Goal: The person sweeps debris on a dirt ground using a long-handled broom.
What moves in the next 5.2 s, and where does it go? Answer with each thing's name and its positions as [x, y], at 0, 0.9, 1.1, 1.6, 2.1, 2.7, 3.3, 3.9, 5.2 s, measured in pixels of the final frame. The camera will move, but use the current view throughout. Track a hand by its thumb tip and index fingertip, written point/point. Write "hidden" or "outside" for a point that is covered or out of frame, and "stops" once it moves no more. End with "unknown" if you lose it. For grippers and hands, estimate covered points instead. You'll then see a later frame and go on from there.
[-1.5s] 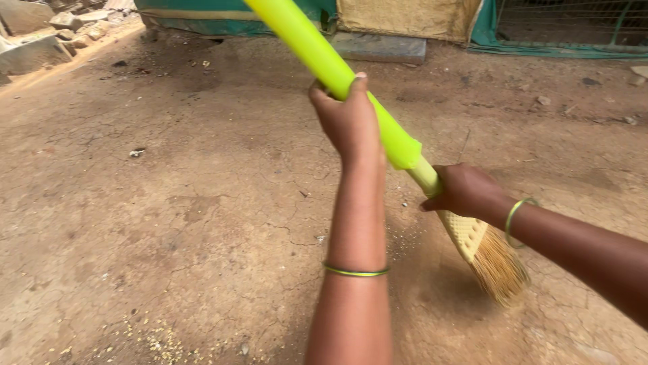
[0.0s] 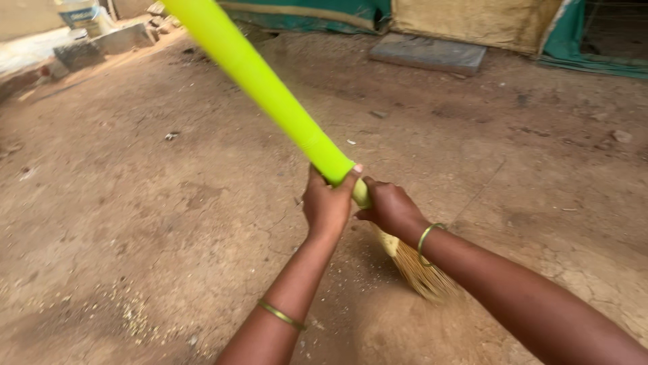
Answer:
broom with lime-green handle: [332, 164] [362, 288] [335, 287] [362, 289] [351, 283] [372, 295] [398, 276] [400, 285] [317, 264]
left hand: [359, 168]/[337, 162] [390, 288]/[377, 270] [346, 288]/[331, 278] [389, 285]/[378, 273] [358, 279]/[348, 269] [378, 290]/[370, 283] [403, 276]/[390, 261] [400, 300]/[386, 289] [278, 253]/[284, 248]
right hand: [358, 215]/[363, 191] [403, 297]/[394, 281] [361, 284]/[352, 270] [413, 303]/[408, 281] [379, 271]/[371, 253] [410, 289]/[398, 270] [430, 254]/[432, 247] [418, 271]/[410, 254] [370, 282]/[368, 261]

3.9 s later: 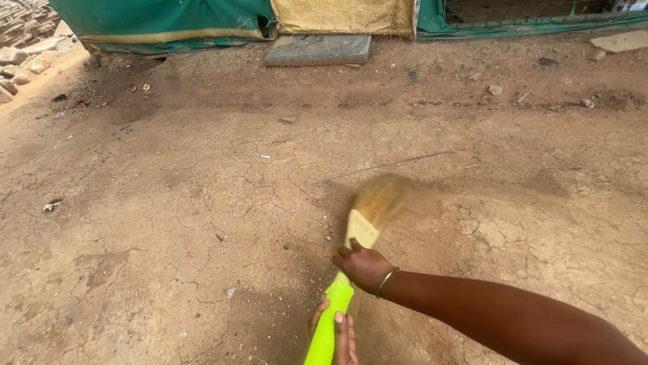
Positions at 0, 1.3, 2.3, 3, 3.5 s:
broom with lime-green handle: [338, 297] [232, 323] outside outside outside
left hand: [340, 314]/[326, 306] [170, 337]/[181, 324] outside outside outside
right hand: [352, 275]/[340, 261] [299, 315]/[292, 292] outside/[229, 364] [206, 334]/[199, 317] [213, 360]/[209, 337]

